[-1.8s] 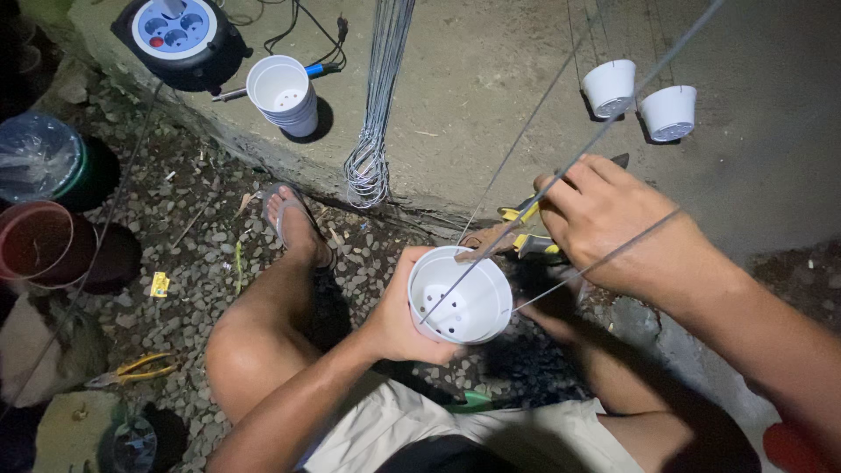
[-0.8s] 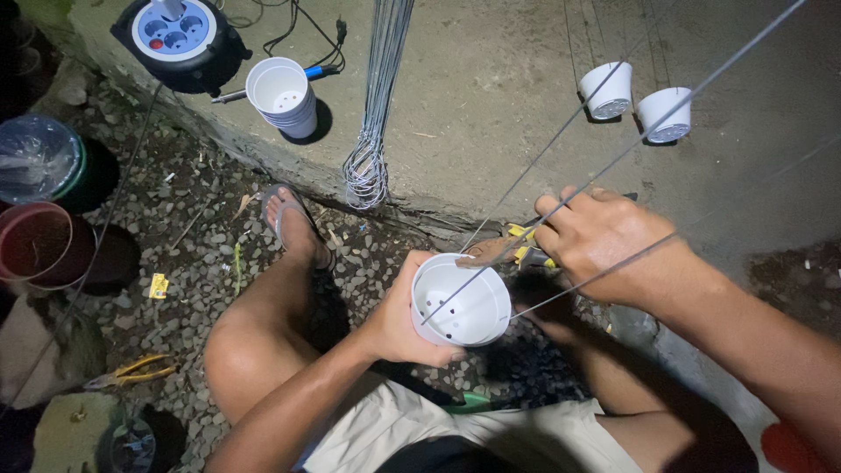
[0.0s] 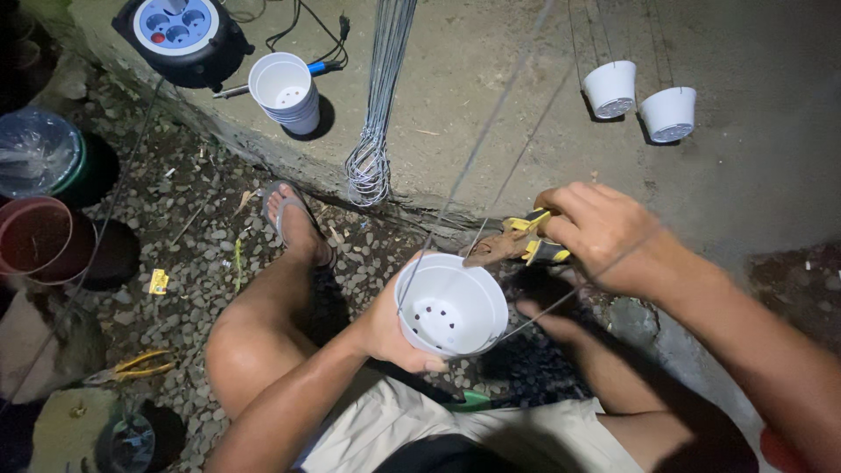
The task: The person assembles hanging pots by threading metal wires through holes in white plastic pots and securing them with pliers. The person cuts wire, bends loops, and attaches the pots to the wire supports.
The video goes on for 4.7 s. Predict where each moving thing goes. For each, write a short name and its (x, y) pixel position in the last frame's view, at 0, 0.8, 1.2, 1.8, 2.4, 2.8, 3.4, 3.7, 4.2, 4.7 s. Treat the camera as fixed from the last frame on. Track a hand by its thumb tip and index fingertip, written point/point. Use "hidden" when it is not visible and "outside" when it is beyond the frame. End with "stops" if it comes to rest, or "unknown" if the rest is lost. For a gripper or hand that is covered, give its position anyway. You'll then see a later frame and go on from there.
white plastic pot with wire hanger: (451, 305) (452, 299) (458, 302) (459, 302) (461, 302) (457, 287) (429, 223) (437, 225) (450, 231) (452, 280)
yellow and black pliers: (523, 239) (529, 238) (522, 241) (521, 246) (522, 251) (512, 236) (500, 154) (493, 162) (516, 165) (516, 165)
left hand: (438, 367)/(453, 265) (442, 356)/(448, 259) (449, 363)/(452, 248) (447, 360)/(458, 244) (452, 361)/(456, 246) (454, 346)/(449, 234) (459, 260)/(404, 195) (461, 252)/(413, 196) (466, 264)/(416, 207) (468, 71)/outside
right hand: (546, 252)/(551, 228) (562, 274)/(547, 221) (571, 275)/(552, 227) (572, 291)/(561, 248) (559, 267)/(546, 245) (552, 250)/(539, 224) (491, 172)/(511, 164) (482, 178)/(502, 161) (436, 257)/(474, 204) (440, 302)/(473, 253)

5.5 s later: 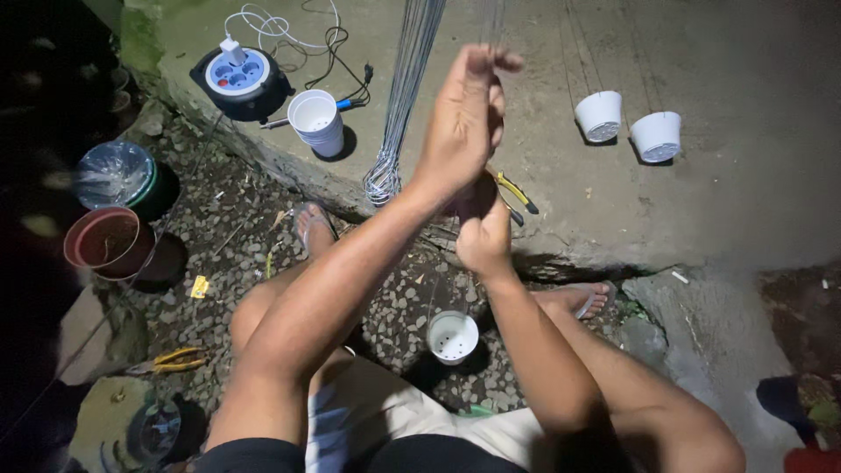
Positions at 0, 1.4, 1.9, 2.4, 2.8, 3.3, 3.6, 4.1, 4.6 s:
white plastic pot with wire hanger: (452, 338) (461, 338) (487, 318) (497, 326) (527, 287) (553, 223) (572, 156) (566, 155) (538, 142)
right hand: (464, 199)/(459, 182) (454, 246)/(446, 264) (548, 190)/(514, 189) (563, 204)/(558, 202) (529, 307)/(550, 282) (559, 232)/(559, 228) (572, 160)/(576, 165) (566, 157)/(595, 160) (381, 192)/(383, 184)

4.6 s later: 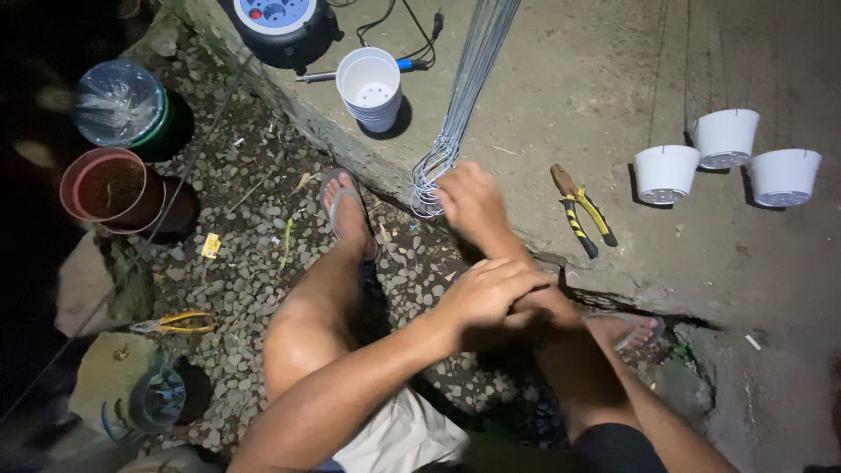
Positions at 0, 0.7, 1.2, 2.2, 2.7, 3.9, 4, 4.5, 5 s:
bundle of metal wire hangers: (467, 99) (467, 99) (467, 99) (468, 103) (476, 109) (482, 113) (485, 112) (490, 100) (501, 92)
three-strand wire hanger with hook: hidden hidden hidden hidden hidden (453, 132) (454, 130) (449, 102) (436, 141)
left hand: (531, 315)/(551, 278) (530, 317)/(544, 286) (523, 319)/(549, 290) (440, 202)/(419, 196) (434, 180)/(427, 183) (427, 186)/(416, 181) (425, 188)/(422, 189) (387, 191)/(381, 191) (361, 238)/(346, 205)
right hand: (440, 195)/(445, 185) (427, 200)/(433, 194) (427, 184)/(437, 185) (474, 179)/(466, 183) (478, 186)/(471, 190) (501, 188)/(513, 190) (493, 190)/(507, 190) (489, 179)/(500, 169) (412, 202)/(412, 200)

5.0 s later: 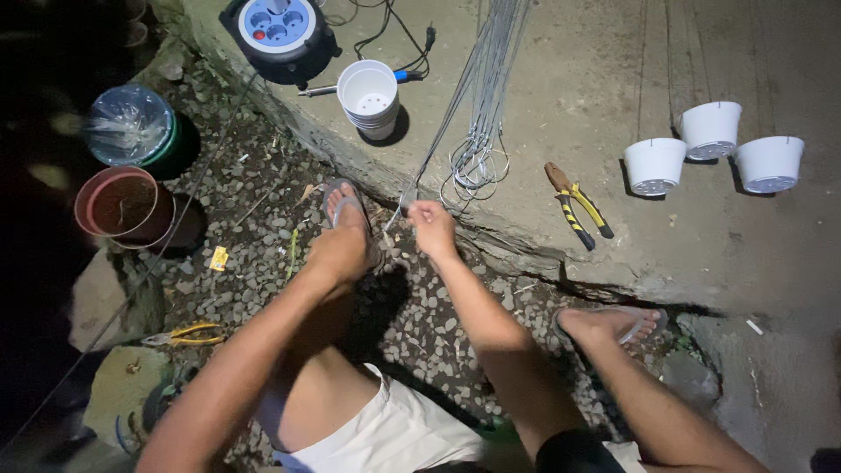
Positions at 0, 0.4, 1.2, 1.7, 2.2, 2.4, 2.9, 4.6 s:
three-strand wire hanger with hook: (434, 147) (418, 187) (377, 266) (349, 285) (238, 411) (332, 413) (557, 226) (682, 228)
left hand: (362, 243)/(347, 210) (366, 282)/(356, 269) outside (295, 466)/(296, 451) (356, 303)/(357, 292) (381, 201)/(380, 190) (410, 162)/(397, 154) outside
right hand: (411, 208)/(411, 206) (402, 199)/(401, 198) (395, 213)/(404, 205) (401, 207)/(401, 210) outside/(254, 420) (366, 401)/(352, 391) (550, 277)/(539, 273) (689, 228)/(672, 233)

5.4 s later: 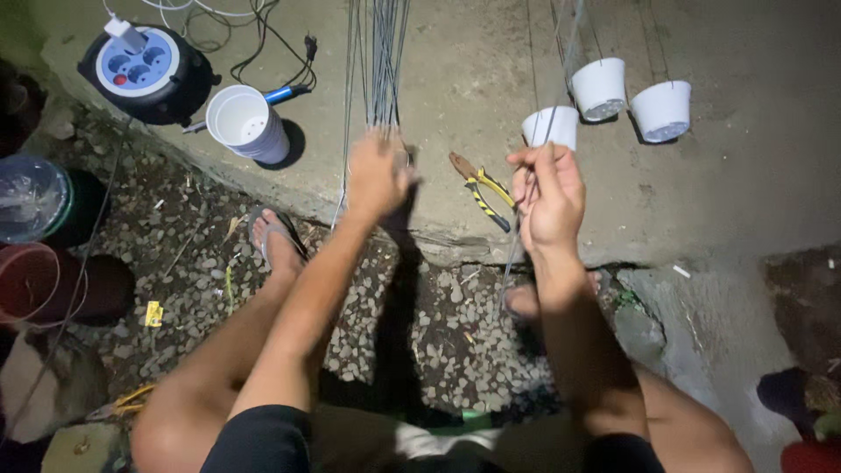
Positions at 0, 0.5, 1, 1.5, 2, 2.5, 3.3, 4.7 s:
bundle of metal wire hangers: (384, 85) (381, 51) hidden hidden hidden hidden hidden hidden
three-strand wire hanger with hook: (543, 147) (497, 126) (410, 158) (419, 187) (449, 226) (444, 235) (381, 273) (365, 284)
left hand: (406, 173)/(395, 138) (391, 156)/(385, 134) outside outside (430, 222)/(504, 78) (394, 218)/(457, 95) (332, 248)/(352, 187) (361, 303)/(351, 267)
right hand: (550, 149)/(536, 157) (495, 200)/(485, 206) (443, 261)/(447, 246) (439, 262)/(436, 255) (466, 271)/(436, 270) (456, 284)/(449, 266) (442, 288)/(450, 291) (392, 291)/(399, 286)

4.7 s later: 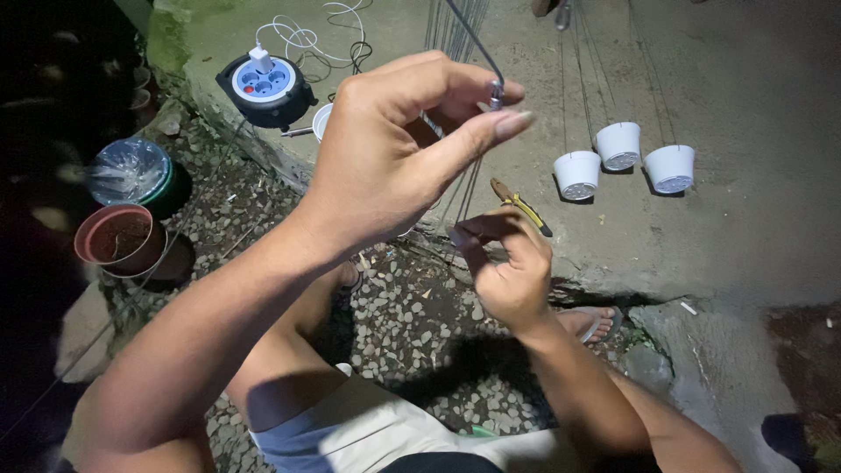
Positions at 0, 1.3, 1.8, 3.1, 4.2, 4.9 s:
three-strand wire hanger with hook: (468, 184) (477, 168) (473, 175) (450, 197) (476, 218) (475, 260)
left hand: (507, 122)/(504, 105) (508, 95)/(528, 24) (492, 100)/(520, 51) (455, 56)/(457, 38) (448, 253)/(449, 241) (469, 304)/(479, 303)
right hand: (462, 234)/(470, 226) (485, 228)/(473, 204) (494, 235)/(494, 238) (451, 290)/(449, 286) (487, 250)/(478, 247) (489, 216)/(485, 219)

